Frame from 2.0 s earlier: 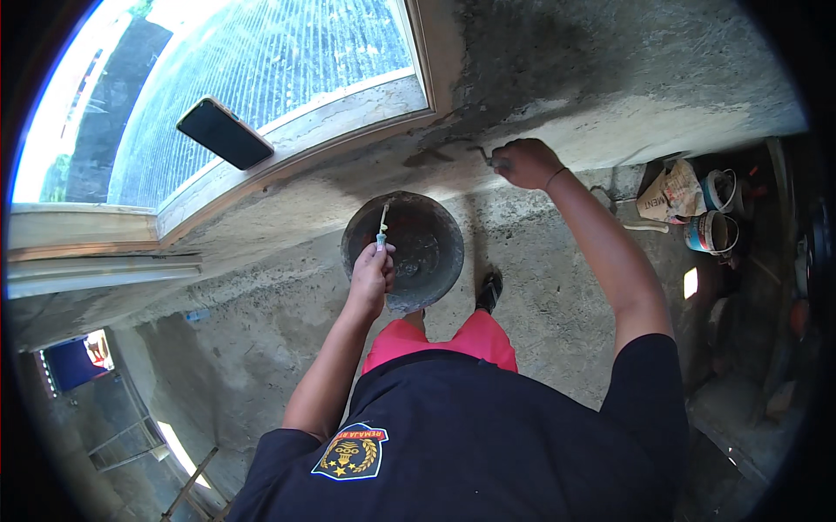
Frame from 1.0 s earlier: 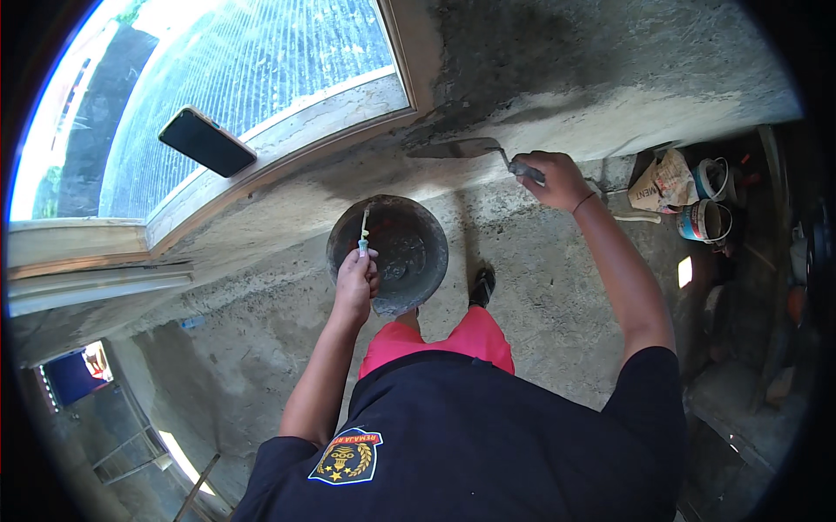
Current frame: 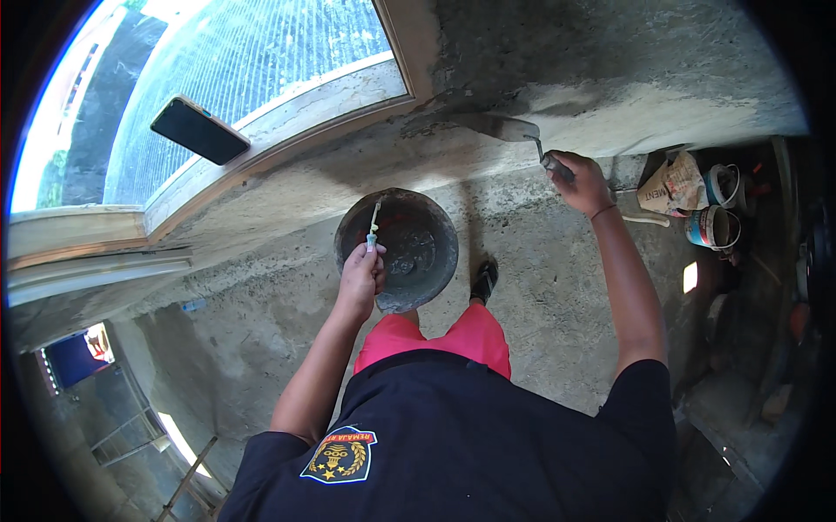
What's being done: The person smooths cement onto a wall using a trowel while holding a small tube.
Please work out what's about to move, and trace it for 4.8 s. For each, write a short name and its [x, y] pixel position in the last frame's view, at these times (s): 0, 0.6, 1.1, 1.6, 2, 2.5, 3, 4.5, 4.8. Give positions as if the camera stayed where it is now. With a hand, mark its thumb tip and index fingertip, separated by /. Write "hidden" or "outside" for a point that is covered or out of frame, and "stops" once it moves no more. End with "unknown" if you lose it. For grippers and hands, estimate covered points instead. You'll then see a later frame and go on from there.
pointed steel trowel with grey handle: [515, 130] [525, 139] [435, 174] [402, 164] [393, 158] [396, 162] [424, 153] [490, 200] [476, 252]
black cement bucket with handle: [395, 248] [397, 247] [364, 251] [319, 252] [322, 249] [328, 254] [327, 252] [359, 247] [382, 248]
right hand: [548, 170]/[547, 152] [546, 186]/[550, 170] [425, 225]/[418, 224] [381, 202]/[376, 204] [358, 193]/[361, 196] [361, 193]/[363, 196] [390, 188]/[390, 188] [471, 247]/[477, 238] [523, 292]/[520, 271]

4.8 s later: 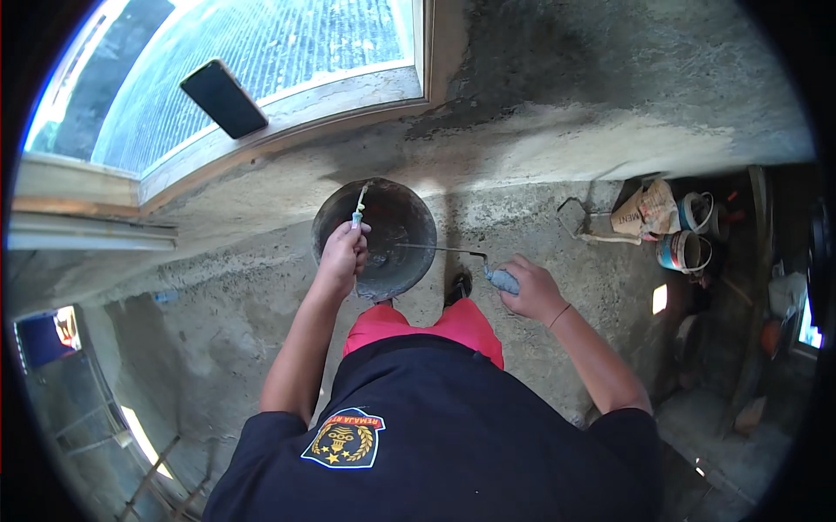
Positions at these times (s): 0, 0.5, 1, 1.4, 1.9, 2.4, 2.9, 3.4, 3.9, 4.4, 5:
pointed steel trowel with grey handle: [462, 251] [454, 230] [453, 247] [450, 257] [493, 218] [544, 180] [547, 132] [552, 134] [559, 135] [551, 134] [525, 123]
black cement bucket with handle: [376, 239] [424, 251] [446, 255] [446, 255] [430, 249] [436, 222] [431, 238] [420, 242] [425, 235] [426, 241] [428, 242]
left hand: [357, 224]/[367, 229] [401, 224]/[413, 227] [436, 220]/[448, 224] [440, 220]/[451, 227] [421, 221]/[430, 223] [413, 204]/[422, 207] [406, 221]/[415, 224] [392, 231]/[401, 232] [396, 227]/[407, 229] [401, 231]/[411, 234] [403, 235]/[412, 237]
right hand: [505, 290]/[502, 269] [503, 218]/[504, 218] [469, 223]/[471, 223] [476, 231]/[474, 231] [543, 241]/[538, 222] [568, 227]/[574, 208] [579, 172]/[580, 158] [586, 175]/[585, 159] [593, 174]/[593, 159] [586, 172]/[586, 156] [561, 167]/[561, 150]

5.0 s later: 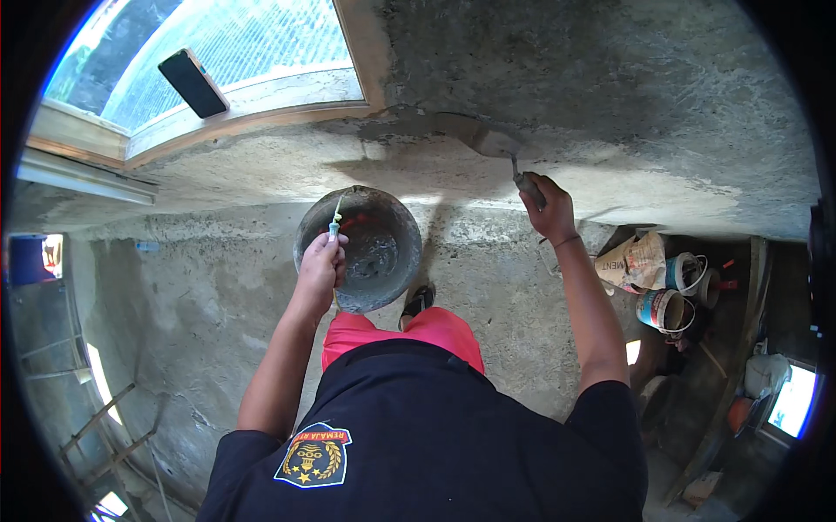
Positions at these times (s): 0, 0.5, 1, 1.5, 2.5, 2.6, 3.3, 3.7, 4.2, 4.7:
pointed steel trowel with grey handle: [496, 142] [491, 137] [484, 138] [489, 148] [509, 145] [493, 143] [514, 146] [490, 139] [457, 135] [486, 142]
right hand: [527, 196]/[531, 178] [527, 189]/[530, 172] [522, 189]/[524, 169] [530, 194]/[532, 173] [546, 198]/[548, 176] [535, 194]/[537, 174] [548, 190]/[549, 173] [531, 185]/[532, 166] [503, 176]/[501, 156] [525, 188]/[525, 169]

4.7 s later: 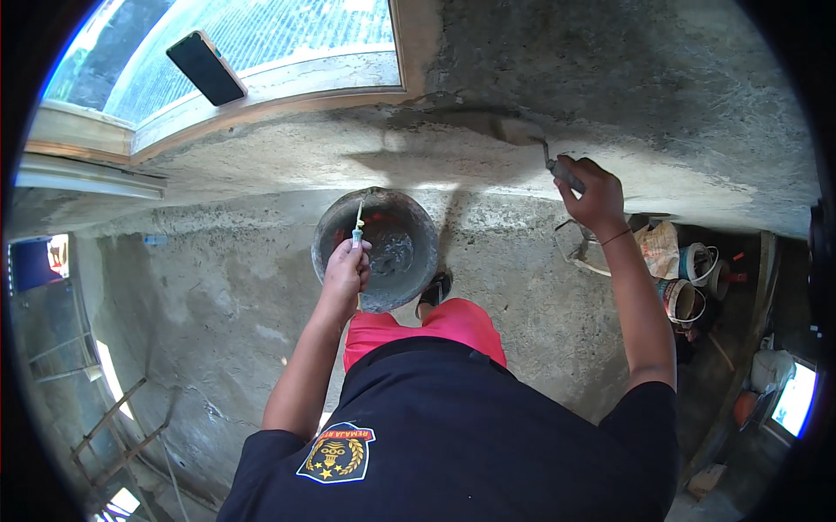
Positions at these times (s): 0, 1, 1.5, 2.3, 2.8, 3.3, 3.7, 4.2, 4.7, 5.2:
pointed steel trowel with grey handle: [520, 132] [476, 137] [537, 140] [493, 132] [464, 218] [394, 234] [390, 249] [367, 253] [434, 227] [522, 215]
black cement bucket with handle: [378, 249] [369, 246] [365, 245] [367, 244] [364, 241] [366, 232] [365, 229] [361, 231] [372, 231] [410, 218]
right hand: [558, 180]/[558, 161] [521, 174]/[518, 157] [570, 188]/[570, 167] [538, 180]/[539, 161] [508, 257]/[513, 235] [429, 230]/[432, 229] [409, 232]/[413, 235] [412, 248]/[412, 241] [486, 258]/[485, 240] [545, 261]/[553, 242]

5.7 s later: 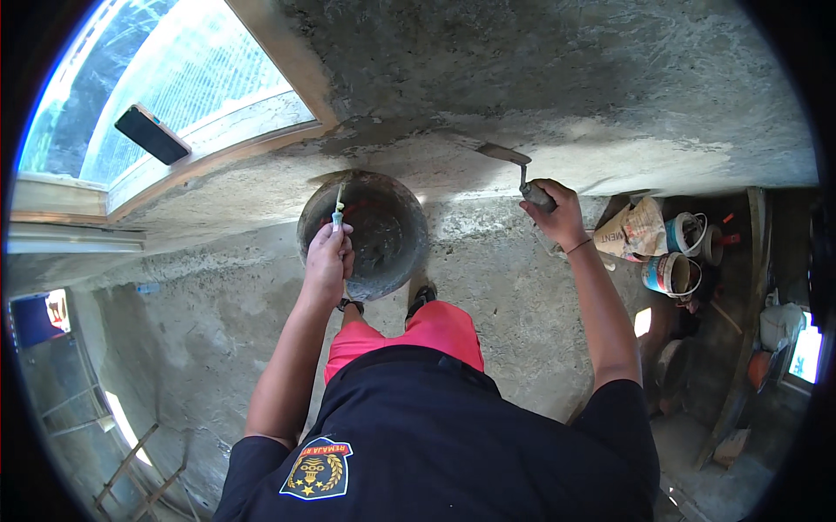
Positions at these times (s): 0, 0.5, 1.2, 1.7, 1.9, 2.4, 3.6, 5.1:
pointed steel trowel with grey handle: [509, 155] [494, 135] [485, 143] [481, 143] [497, 145] [494, 137] [486, 138] [391, 151]
black cement bucket with handle: [364, 235] [362, 249] [370, 251] [371, 253] [372, 254] [375, 256] [372, 255] [275, 260]
left hand: [339, 224]/[349, 230] [335, 240]/[344, 244] [344, 245]/[354, 250] [345, 247]/[355, 252] [346, 249]/[356, 255] [350, 250]/[360, 256] [349, 251]/[359, 257] [240, 253]/[249, 258]
right hand: [524, 204]/[531, 185] [521, 183]/[524, 167] [505, 194]/[510, 177] [502, 196]/[506, 179] [514, 191]/[517, 177] [518, 184]/[520, 168] [517, 186]/[519, 170] [356, 197]/[350, 198]

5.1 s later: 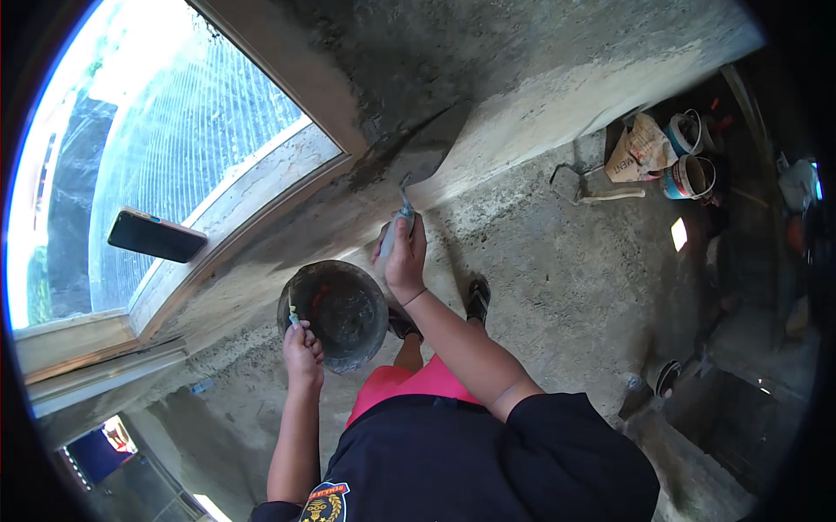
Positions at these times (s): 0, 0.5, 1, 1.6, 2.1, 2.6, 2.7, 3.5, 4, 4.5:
pointed steel trowel with grey handle: [418, 162] [420, 162] [411, 155] [395, 183] [389, 186] [411, 175] [410, 163] [415, 164] [415, 167] [399, 184]
black cement bucket with handle: [334, 315] [341, 311] [353, 311] [340, 315] [345, 317] [344, 317] [342, 318] [352, 316] stops
right hand: [403, 220]/[394, 223] [412, 220]/[399, 223] [405, 214]/[385, 220] [399, 237]/[380, 246] [388, 244]/[371, 249] [398, 228]/[381, 235] [400, 223]/[381, 229] [409, 223]/[387, 232] [410, 222]/[389, 231] [404, 236]/[386, 246]

